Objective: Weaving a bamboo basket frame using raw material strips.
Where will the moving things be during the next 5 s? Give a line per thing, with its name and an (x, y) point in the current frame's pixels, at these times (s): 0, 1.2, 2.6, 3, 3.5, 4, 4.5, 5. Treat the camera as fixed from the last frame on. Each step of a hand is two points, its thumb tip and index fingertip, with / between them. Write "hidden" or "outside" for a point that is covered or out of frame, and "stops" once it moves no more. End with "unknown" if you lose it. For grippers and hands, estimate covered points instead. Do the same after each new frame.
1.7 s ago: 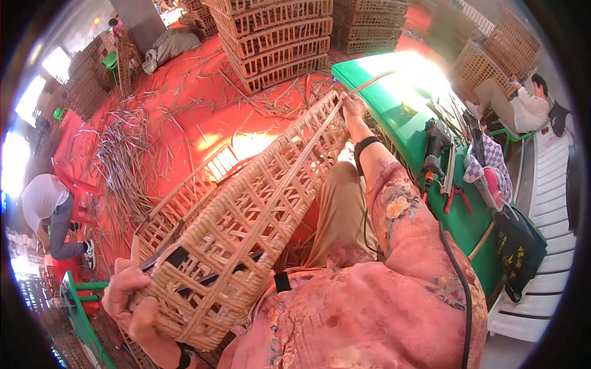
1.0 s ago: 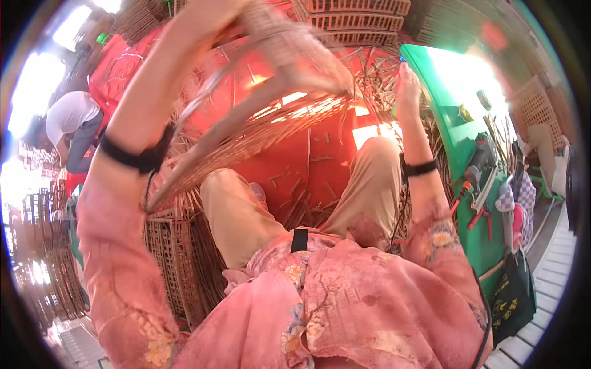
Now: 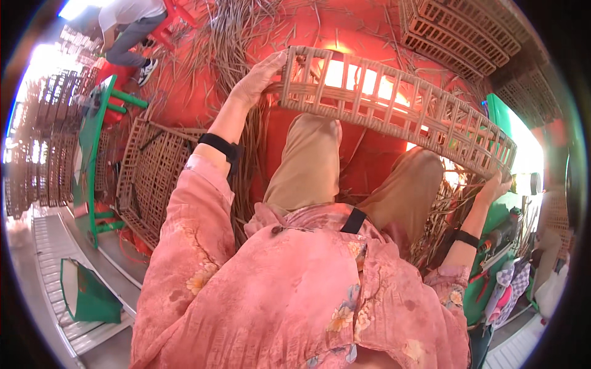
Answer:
woven bamboo basket frame: (397, 106) (377, 90) (390, 97) (388, 97) (398, 102) (405, 104) (414, 105) (418, 113)
left hand: (284, 54)/(294, 57) (270, 61)/(266, 63) (259, 89)/(253, 83) (341, 116)/(348, 91) (333, 119)/(348, 105) (403, 136)/(416, 110) (398, 130)/(405, 115) (378, 131)/(387, 116)
right hand: (500, 168)/(510, 176) (352, 93)/(356, 75) (329, 114)/(332, 93) (375, 122)/(376, 99) (371, 125)/(373, 114) (435, 139)/(442, 115) (428, 133)/(428, 122) (427, 155)/(438, 140)

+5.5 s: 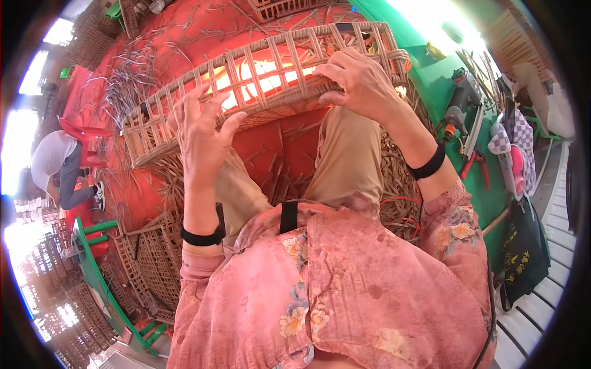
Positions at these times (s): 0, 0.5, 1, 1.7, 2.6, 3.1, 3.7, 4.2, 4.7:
woven bamboo basket frame: (263, 81) (266, 83) (279, 77) (277, 77) (277, 77) (274, 78) (271, 81) (261, 86) (245, 89)
left hand: (244, 116)/(229, 93) (293, 107)/(294, 86) (307, 105)/(304, 78) (339, 88)/(342, 79) (373, 84)/(375, 69) (375, 87)/(375, 69) (380, 87)/(378, 70) (382, 91)/(383, 79) (355, 105)/(347, 79)
right hand: (329, 97)/(323, 73) (333, 91)/(329, 78) (356, 91)/(357, 67) (361, 90)/(363, 74) (403, 69)/(396, 66) (411, 48)/(404, 35) (416, 63)/(412, 66) (427, 83)/(423, 83) (403, 84)/(400, 82)

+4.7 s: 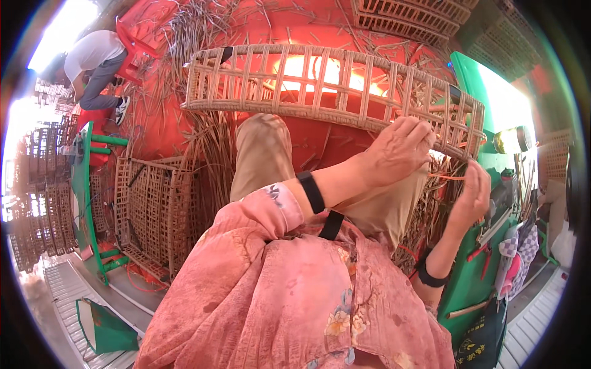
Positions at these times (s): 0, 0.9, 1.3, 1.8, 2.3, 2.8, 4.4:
woven bamboo basket frame: (337, 90) (316, 88) (297, 90) (257, 108) (253, 97) (254, 86) (267, 104)
thin bamboo strip: hidden hidden hidden hidden (237, 165) (175, 135) (224, 200)
left hand: (425, 162)/(432, 137) (322, 109)/(308, 83) (212, 85)/(199, 79) (230, 159)/(230, 160) (248, 183)/(245, 181) (213, 194)/(215, 182) (239, 230)/(242, 228)
right hand: (471, 167)/(468, 162) (413, 140)/(427, 124) (373, 128)/(384, 110) (253, 113)/(250, 91) (268, 109)/(259, 79) (256, 123)/(261, 86) (243, 177)/(227, 160)

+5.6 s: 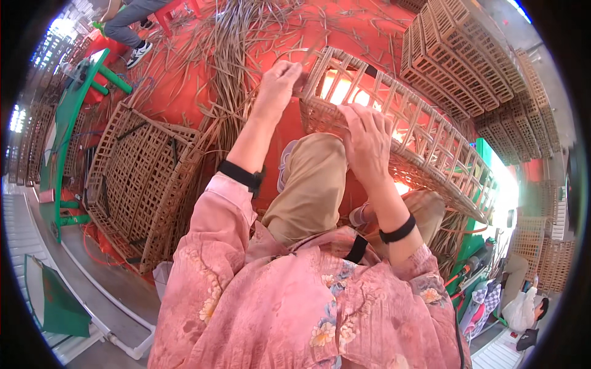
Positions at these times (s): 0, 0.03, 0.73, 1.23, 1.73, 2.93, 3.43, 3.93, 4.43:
woven bamboo basket frame: (402, 129) (402, 130) (411, 155) (408, 159) (412, 158) (415, 162) (419, 165) (421, 166) (415, 167)
thin bamboo strip: (303, 60) (307, 61) (327, 109) (251, 79) (330, 146) (355, 150) (369, 159) (384, 161) (396, 170)
left hand: (296, 64)/(301, 71) (300, 65)/(304, 73) (312, 117)/(314, 125) (235, 88)/(227, 91) (308, 149)/(299, 154) (333, 136)/(324, 135) (359, 157)/(358, 146) (378, 155)/(377, 144) (387, 168)/(390, 154)
right hand: (351, 131)/(346, 110) (351, 129)/(345, 108) (369, 172)/(364, 156) (367, 187)/(367, 168) (361, 162)/(366, 152) (386, 155)/(387, 158) (392, 165)/(391, 170) (399, 167)/(398, 170) (410, 174)/(406, 176)

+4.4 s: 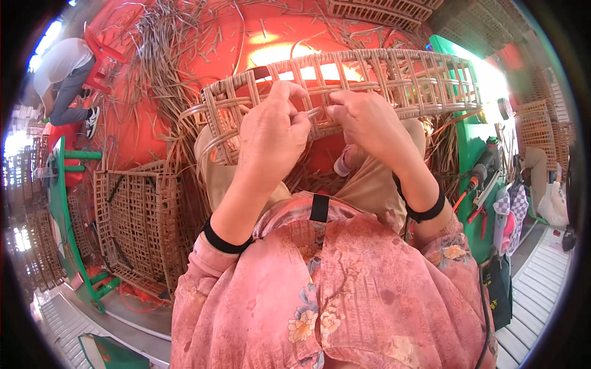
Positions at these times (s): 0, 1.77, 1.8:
woven bamboo basket frame: (337, 97) (370, 94) (372, 94)
thin bamboo strip: (316, 111) (395, 94) (401, 93)
left hand: (301, 115)/(298, 98) (375, 93)/(376, 84) (377, 91)/(377, 82)
right hand: (336, 107)/(338, 110) (411, 96)/(419, 97) (420, 93)/(428, 95)

